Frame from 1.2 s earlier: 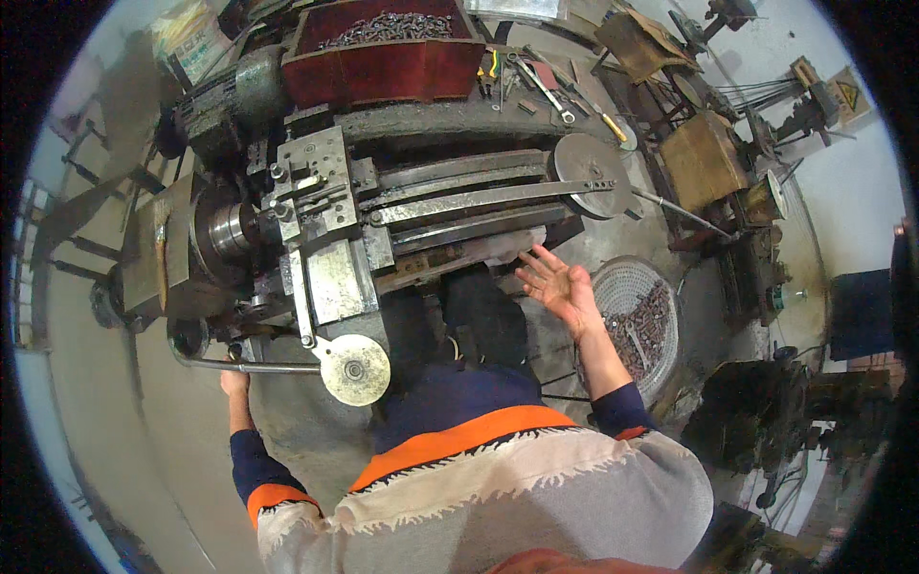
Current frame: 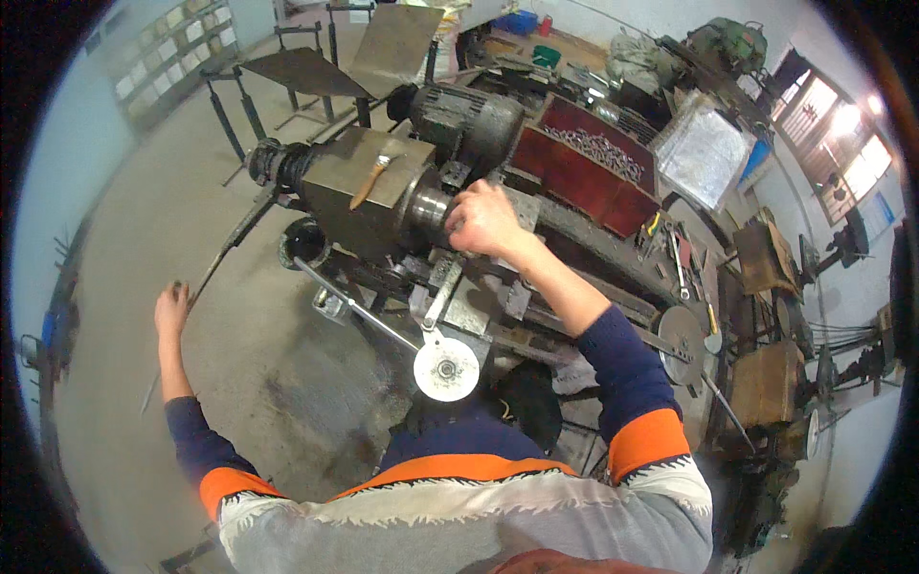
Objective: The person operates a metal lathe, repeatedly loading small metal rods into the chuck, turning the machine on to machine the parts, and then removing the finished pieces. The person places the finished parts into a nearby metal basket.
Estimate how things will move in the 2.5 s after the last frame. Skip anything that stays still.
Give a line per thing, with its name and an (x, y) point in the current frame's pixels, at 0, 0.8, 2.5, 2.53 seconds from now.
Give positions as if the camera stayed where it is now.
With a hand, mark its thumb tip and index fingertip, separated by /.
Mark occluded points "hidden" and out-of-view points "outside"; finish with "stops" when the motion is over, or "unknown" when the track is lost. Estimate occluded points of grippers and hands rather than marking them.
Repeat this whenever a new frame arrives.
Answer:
long metal lever: (210, 273) (250, 293) (250, 327) (250, 327)
left hand: (184, 286)/(179, 285) (248, 362)/(232, 367) (443, 361)/(456, 334) (448, 364)/(461, 336)
right hand: (466, 236)/(459, 223) (507, 205)/(513, 192) (565, 453)/(551, 458) (570, 462)/(553, 463)

